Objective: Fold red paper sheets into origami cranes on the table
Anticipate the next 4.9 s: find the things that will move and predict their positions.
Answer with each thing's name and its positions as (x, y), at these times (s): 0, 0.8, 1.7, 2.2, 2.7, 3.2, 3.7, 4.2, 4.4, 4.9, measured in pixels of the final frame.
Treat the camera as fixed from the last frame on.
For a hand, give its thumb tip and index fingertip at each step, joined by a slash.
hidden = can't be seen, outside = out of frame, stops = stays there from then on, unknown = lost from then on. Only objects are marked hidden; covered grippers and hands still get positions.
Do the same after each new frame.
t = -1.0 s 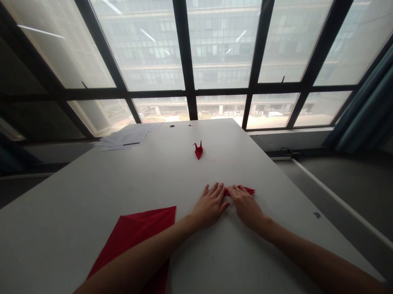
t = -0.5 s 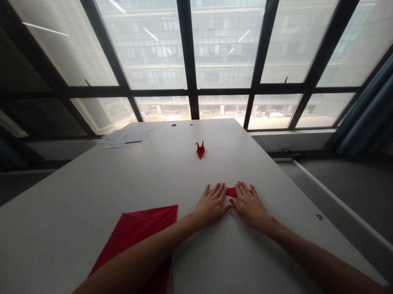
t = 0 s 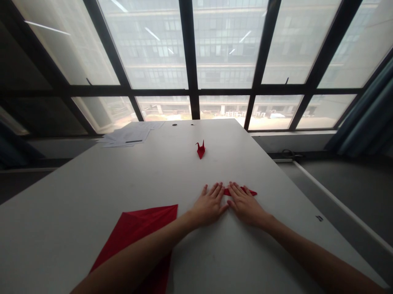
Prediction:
red origami paper crane: (230, 192) (228, 192) (234, 191) (229, 196) (232, 197) (232, 196) (229, 179) (228, 188) stops
left hand: (228, 205)/(225, 188) (226, 209)/(219, 189) (229, 207)/(227, 189) (225, 193)/(226, 193) (224, 196)/(227, 195) (227, 194)/(229, 191) (226, 183)/(226, 185) (229, 189)/(227, 192) stops
right hand: (228, 201)/(227, 187) (228, 201)/(227, 186) (244, 185)/(243, 175) (234, 194)/(228, 190) (237, 193)/(233, 190) (239, 190)/(234, 192) (234, 181)/(233, 178) (229, 189)/(226, 189) stops

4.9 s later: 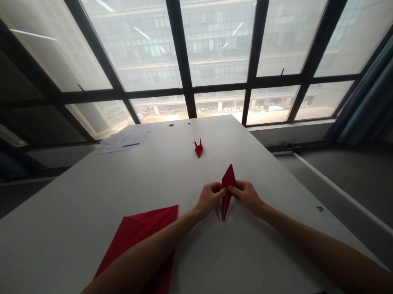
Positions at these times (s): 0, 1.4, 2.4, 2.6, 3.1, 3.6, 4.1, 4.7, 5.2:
red origami paper crane: (228, 187) (235, 180) (233, 185) (232, 188) (231, 188) (231, 186) (233, 193) (226, 181) (222, 178)
right hand: (229, 186)/(226, 187) (232, 183)/(232, 181) (232, 189)/(229, 188) (231, 196)/(227, 194) (229, 196)/(226, 192) (228, 187)/(226, 187) (231, 182)/(233, 188) (227, 187)/(227, 190) (227, 188)/(228, 186)

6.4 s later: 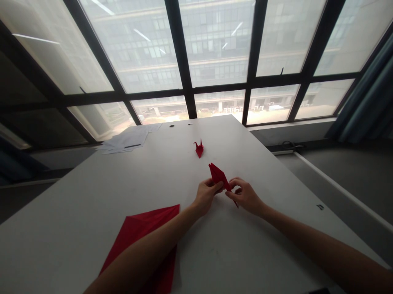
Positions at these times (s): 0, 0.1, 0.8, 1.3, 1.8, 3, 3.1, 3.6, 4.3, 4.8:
red origami paper crane: (219, 177) (219, 177) (225, 182) (228, 187) (220, 178) (224, 184) (226, 185) (229, 189) (231, 193) (228, 190)
left hand: (224, 182)/(223, 180) (224, 182)/(223, 181) (229, 190)/(229, 190) (231, 197)/(234, 196) (226, 187)/(227, 187) (227, 184)/(229, 187) (228, 185)/(229, 188) (231, 189)/(231, 194) (232, 192)/(229, 200) (226, 183)/(227, 188)
right hand: (227, 192)/(228, 191) (227, 192)/(229, 192) (235, 186)/(235, 188) (232, 184)/(233, 172) (229, 190)/(229, 192) (229, 187)/(229, 191) (229, 186)/(229, 190) (230, 184)/(232, 190) (232, 182)/(236, 193) (228, 190)/(233, 196)

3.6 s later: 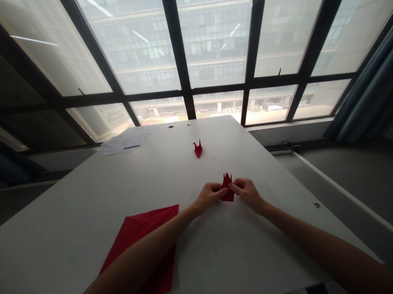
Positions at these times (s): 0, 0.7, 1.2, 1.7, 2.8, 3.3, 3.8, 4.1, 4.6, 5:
left hand: (229, 189)/(229, 194) (231, 192)/(227, 199) (224, 182)/(225, 188) (224, 184)/(224, 190) (226, 188)/(222, 188) (225, 187)/(222, 182) (226, 187)/(225, 188) stops

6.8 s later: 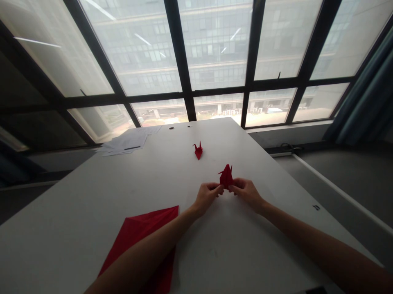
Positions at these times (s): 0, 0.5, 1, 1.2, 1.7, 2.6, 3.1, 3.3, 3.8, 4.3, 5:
red origami paper crane: (227, 178) (227, 178) (226, 179) (226, 179) (226, 179) (225, 184) (225, 185) (225, 185) (227, 188) stops
left hand: (226, 185)/(227, 190) (224, 184)/(225, 183) (224, 183)/(224, 184) (224, 183)/(223, 185) (225, 184)/(223, 185) (223, 187)/(224, 183) (226, 188)/(216, 186) (226, 188)/(220, 184) (226, 188)/(225, 186) (227, 189)/(227, 188) (226, 186)/(226, 189)

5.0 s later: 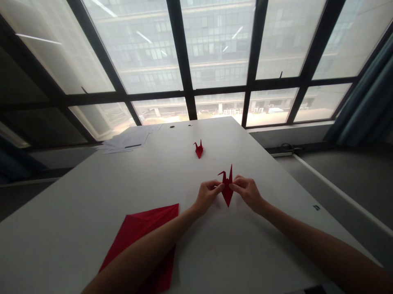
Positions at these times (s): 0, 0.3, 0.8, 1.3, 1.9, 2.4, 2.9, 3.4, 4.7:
red origami paper crane: (227, 189) (226, 189) (225, 190) (227, 188) (227, 186) (228, 187) (231, 186) (229, 182) (208, 151)
left hand: (226, 185)/(226, 188) (224, 184)/(224, 189) (227, 188)/(226, 190) (225, 184)/(224, 187) (224, 184)/(224, 187) (225, 184)/(225, 186) (227, 185)/(224, 173) (215, 181)/(213, 171) (212, 181)/(213, 177)
right hand: (229, 184)/(230, 189) (228, 184)/(228, 187) (228, 186)/(230, 191) (230, 184)/(231, 188) (230, 183)/(229, 185) (232, 180)/(231, 181) (235, 178)/(234, 179) (234, 176)/(233, 176) (209, 146)/(210, 147)

